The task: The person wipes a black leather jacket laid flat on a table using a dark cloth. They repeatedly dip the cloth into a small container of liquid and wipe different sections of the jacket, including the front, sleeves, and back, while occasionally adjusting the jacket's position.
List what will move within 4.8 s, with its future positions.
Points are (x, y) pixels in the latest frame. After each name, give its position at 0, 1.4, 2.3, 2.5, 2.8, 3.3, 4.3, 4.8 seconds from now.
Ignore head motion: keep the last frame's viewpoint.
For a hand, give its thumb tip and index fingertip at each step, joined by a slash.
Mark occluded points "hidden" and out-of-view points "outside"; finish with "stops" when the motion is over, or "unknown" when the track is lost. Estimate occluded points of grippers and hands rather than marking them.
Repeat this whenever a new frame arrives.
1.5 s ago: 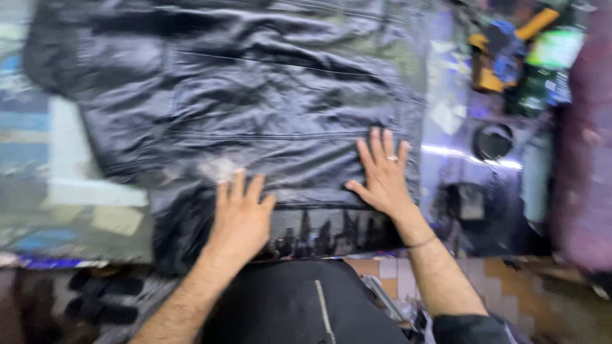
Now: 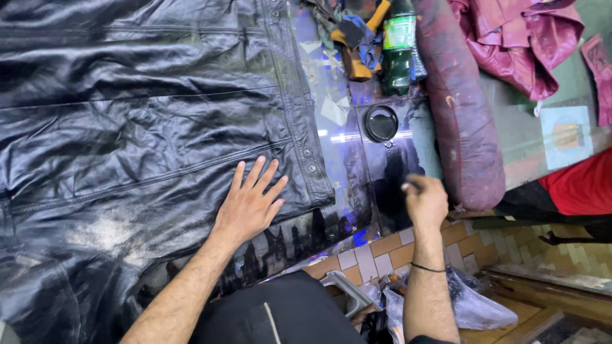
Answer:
dark wiping pad: (413, 185) (316, 184) (293, 179) (289, 180) (316, 168) (332, 198) (329, 203) (281, 228)
left hand: (283, 202)/(286, 177) (275, 195)/(268, 166) (261, 185)/(264, 158) (265, 189)/(266, 165) (273, 186)/(273, 161) (287, 211)/(288, 176) (247, 238)/(251, 199) (248, 245)/(253, 199)
right hand: (405, 185)/(409, 177) (322, 193)/(308, 191) (298, 182)/(285, 172) (291, 166)/(285, 155) (311, 170)/(319, 158) (340, 209)/(346, 193) (318, 217)/(312, 206) (295, 235)/(286, 226)

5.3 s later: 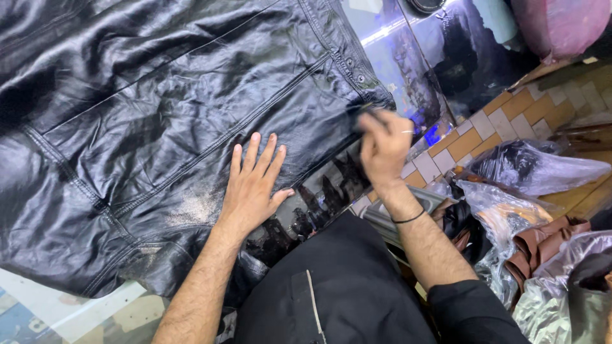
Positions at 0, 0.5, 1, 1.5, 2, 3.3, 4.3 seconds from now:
dark wiping pad: (371, 118) (328, 144) (336, 100) (315, 90) (317, 86) (283, 126) (316, 85)
left hand: (291, 196)/(281, 148) (292, 197)/(277, 144) (290, 198)/(275, 146) (290, 201)/(275, 147) (280, 197)/(270, 162) (167, 210)/(141, 189) (175, 213)/(135, 193)
right hand: (349, 146)/(340, 138) (333, 148)/(324, 137) (347, 119)/(335, 114) (328, 85)/(316, 81) (309, 92)/(310, 80) (288, 112)/(283, 104) (305, 94)/(303, 82)

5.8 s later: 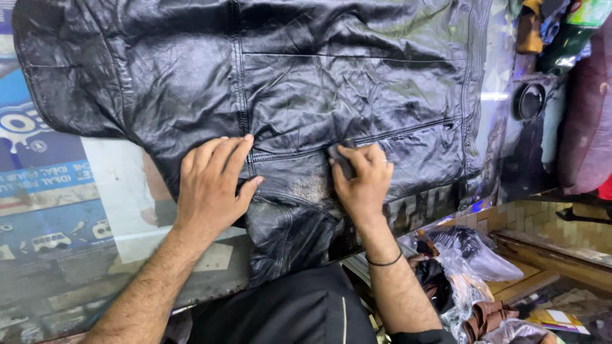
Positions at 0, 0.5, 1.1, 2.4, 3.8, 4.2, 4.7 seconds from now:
dark wiping pad: (341, 158) (315, 160) (283, 162) (318, 156) (277, 163) (288, 163) (274, 173)
left hand: (260, 180)/(248, 135) (259, 186)/(244, 133) (262, 202)/(238, 133) (266, 204)/(241, 137) (264, 208)/(241, 139) (268, 213)/(244, 142) (275, 211)/(251, 141)
right hand: (347, 155)/(352, 144) (313, 161)/(316, 147) (285, 166)/(290, 151) (320, 157)/(326, 146) (277, 165)/(280, 150) (295, 177)/(284, 162) (280, 180)/(266, 170)

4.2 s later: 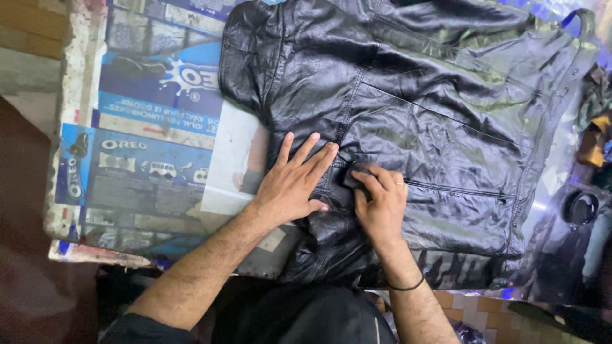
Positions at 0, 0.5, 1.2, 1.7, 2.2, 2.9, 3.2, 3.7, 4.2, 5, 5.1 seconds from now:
dark wiping pad: (358, 176) (343, 180) (338, 191) (344, 177) (353, 167) (405, 184) (439, 190) (549, 210) (561, 215) outside (606, 247)
left hand: (324, 212)/(333, 145) (329, 213)/(339, 146) (327, 215)/(340, 147) (326, 215)/(341, 148) (328, 213)/(341, 146) (329, 209)/(342, 140) (332, 208)/(343, 141) (343, 207)/(360, 148) (379, 222)/(379, 191) (494, 222)/(508, 200) (515, 220)/(532, 197)
right hand: (357, 190)/(356, 174) (344, 188)/(338, 175) (343, 200)/(336, 186) (345, 186)/(337, 175) (352, 177)/(355, 165) (407, 198)/(397, 186) (430, 203)/(438, 192) (536, 220)/(544, 209) (548, 225)/(556, 217) (599, 248)/outside (601, 248)/outside

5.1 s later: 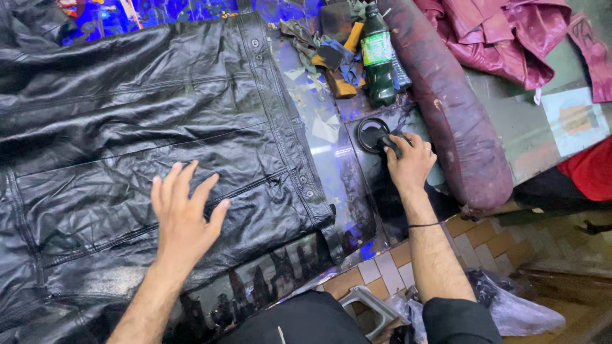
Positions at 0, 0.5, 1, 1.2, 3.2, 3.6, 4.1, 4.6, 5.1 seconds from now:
black leather jacket: (124, 153) (124, 153) (124, 153) (124, 153) (100, 189) (101, 191) (87, 205) (105, 197) (105, 197)
dark wiping pad: (391, 144) (399, 209) (397, 199) (384, 204) (297, 225) (305, 224) (321, 222) (352, 254) (262, 275)
left hand: (227, 204)/(214, 177) (255, 117)/(241, 94) (262, 109)/(250, 89) (241, 122)/(234, 96) (71, 146)/(58, 126) outside/(152, 313) (207, 320)/(197, 286) (217, 317)/(211, 273) (220, 317)/(208, 271)
right hand: (390, 149)/(396, 136) (394, 214)/(395, 206) (394, 205)/(397, 194) (381, 207)/(384, 198) (299, 234)/(303, 207) (308, 229)/(315, 207) (330, 231)/(319, 209) (361, 265)/(360, 241) (284, 277)/(281, 266)

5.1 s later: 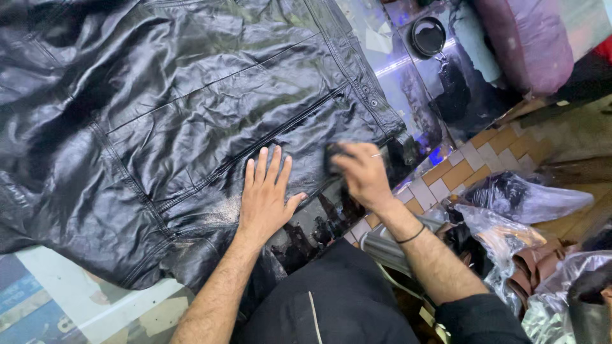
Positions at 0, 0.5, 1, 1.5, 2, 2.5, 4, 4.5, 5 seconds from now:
dark wiping pad: (336, 158) (338, 110) (368, 129) (368, 117) (368, 138) (334, 173) (324, 173) (346, 104) (315, 172)
left hand: (305, 195)/(287, 157) (305, 198)/(286, 158) (304, 197)/(285, 159) (294, 201)/(282, 168) (295, 201)/(281, 167) (295, 210)/(277, 167) (295, 213)/(268, 164) stops
right hand: (356, 159)/(354, 146) (341, 124)/(332, 120) (369, 144)/(357, 139) (376, 130)/(366, 123) (382, 143)/(371, 137) (341, 173)/(332, 163) (343, 180)/(326, 179) (342, 119)/(333, 118) (332, 178)/(313, 171)

